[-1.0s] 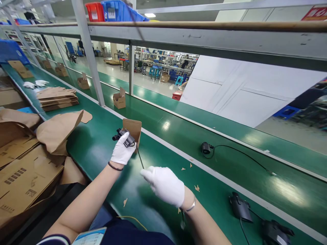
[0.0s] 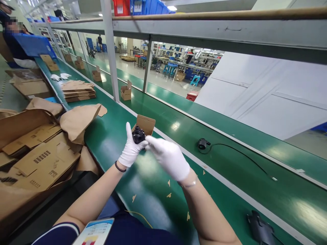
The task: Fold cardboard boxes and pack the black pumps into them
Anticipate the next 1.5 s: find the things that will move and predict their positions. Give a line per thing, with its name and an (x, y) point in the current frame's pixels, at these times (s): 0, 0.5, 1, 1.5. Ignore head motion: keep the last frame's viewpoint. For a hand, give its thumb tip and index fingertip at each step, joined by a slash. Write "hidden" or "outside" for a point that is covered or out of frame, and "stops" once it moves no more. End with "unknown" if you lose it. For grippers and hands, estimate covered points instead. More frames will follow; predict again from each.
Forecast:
left hand: (146, 140)/(129, 123) (137, 137)/(135, 130) (135, 145)/(135, 142) (144, 136)/(138, 137)
right hand: (149, 148)/(143, 141) (139, 131)/(138, 130) (141, 145)/(143, 140) (143, 140)/(145, 140)

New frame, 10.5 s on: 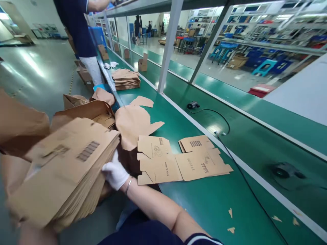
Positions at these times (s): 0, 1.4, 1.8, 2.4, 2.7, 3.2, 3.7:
stack of flat cardboard boxes: (66, 170) (225, 150) (223, 149) (208, 149) (203, 133) (203, 130) (208, 133)
right hand: (106, 162)/(110, 149) (296, 131)/(266, 126) unknown

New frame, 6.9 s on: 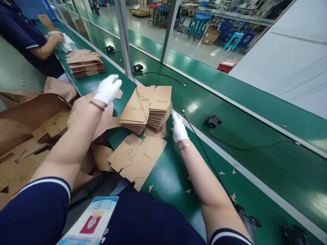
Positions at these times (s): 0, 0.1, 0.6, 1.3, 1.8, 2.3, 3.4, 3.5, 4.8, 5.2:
small cardboard box: (137, 157) (137, 157) (121, 168) (148, 137) (183, 202) (197, 186) (161, 157) (165, 156) (228, 159) (228, 159)
black pump with cable: (248, 223) (248, 223) (248, 223) (248, 223) (248, 223) (248, 223) (246, 227) (253, 233) outside outside
left hand: (124, 87)/(125, 99) (109, 104)/(116, 110) (91, 161)/(99, 148) (128, 127)/(92, 94) (183, 182)/(179, 178) (204, 172)/(205, 171) (141, 149)/(145, 141) (143, 149)/(151, 141) (227, 175)/(226, 149) (260, 171)/(229, 132)
right hand: (174, 112)/(175, 112) (164, 131)/(173, 122) (126, 200)/(115, 181) (191, 140)/(185, 115) (240, 244)/(237, 206) (236, 200)/(217, 183) (237, 183)/(231, 174) (265, 198)/(263, 192) (257, 136)/(272, 134) (283, 218)/(266, 199)

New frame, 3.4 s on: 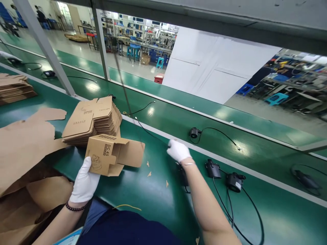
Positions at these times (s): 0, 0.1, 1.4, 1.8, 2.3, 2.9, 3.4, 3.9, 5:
small cardboard box: (112, 154) (115, 151) (137, 129) (137, 129) (137, 129) (137, 129) (137, 129) (140, 134) (120, 88)
black pump with cable: (194, 133) (194, 133) (175, 116) (144, 123) (132, 135) (116, 138) (135, 141) (141, 130) (154, 105)
left hand: (88, 154)/(95, 147) (90, 153)/(100, 145) (153, 143)/(149, 127) (158, 130)/(145, 116) (139, 143)/(137, 124) (128, 144)/(126, 127) (142, 150)/(129, 129) unknown
right hand: (173, 150)/(170, 146) (186, 151)/(186, 149) (172, 116)/(180, 113) (173, 150)/(168, 145) (148, 146)/(145, 143) (142, 154)/(137, 150) (140, 139)/(136, 131) (132, 141)/(135, 139) (169, 144)/(168, 140)

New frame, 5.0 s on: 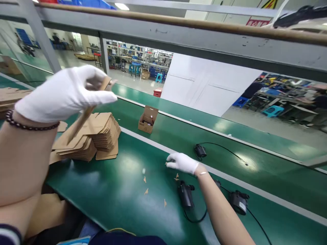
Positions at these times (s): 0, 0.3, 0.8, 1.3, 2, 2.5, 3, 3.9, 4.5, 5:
small cardboard box: (86, 116) (135, 165) (146, 172) (149, 164) (142, 146) (139, 149) stops
black pump with cable: (200, 151) (200, 151) (200, 151) (200, 151) (200, 151) (159, 131) (159, 136) hidden hidden (124, 151)
left hand: (117, 94)/(106, 87) (132, 132)/(136, 126) (127, 134)/(129, 143) (144, 151)/(144, 149) (131, 144)/(127, 130) (132, 145)/(127, 133) (164, 135)/(160, 131) (130, 138)/(135, 129) (120, 137)/(125, 135) (134, 154)/(122, 137)
right hand: (167, 158)/(166, 154) (158, 141)/(161, 123) (167, 149)/(156, 140) (163, 154)/(157, 150) (163, 148)/(162, 143) (155, 131)/(161, 132) (162, 142)/(164, 130) (147, 178)/(146, 178) (143, 168)/(139, 169) (137, 144)/(133, 140)

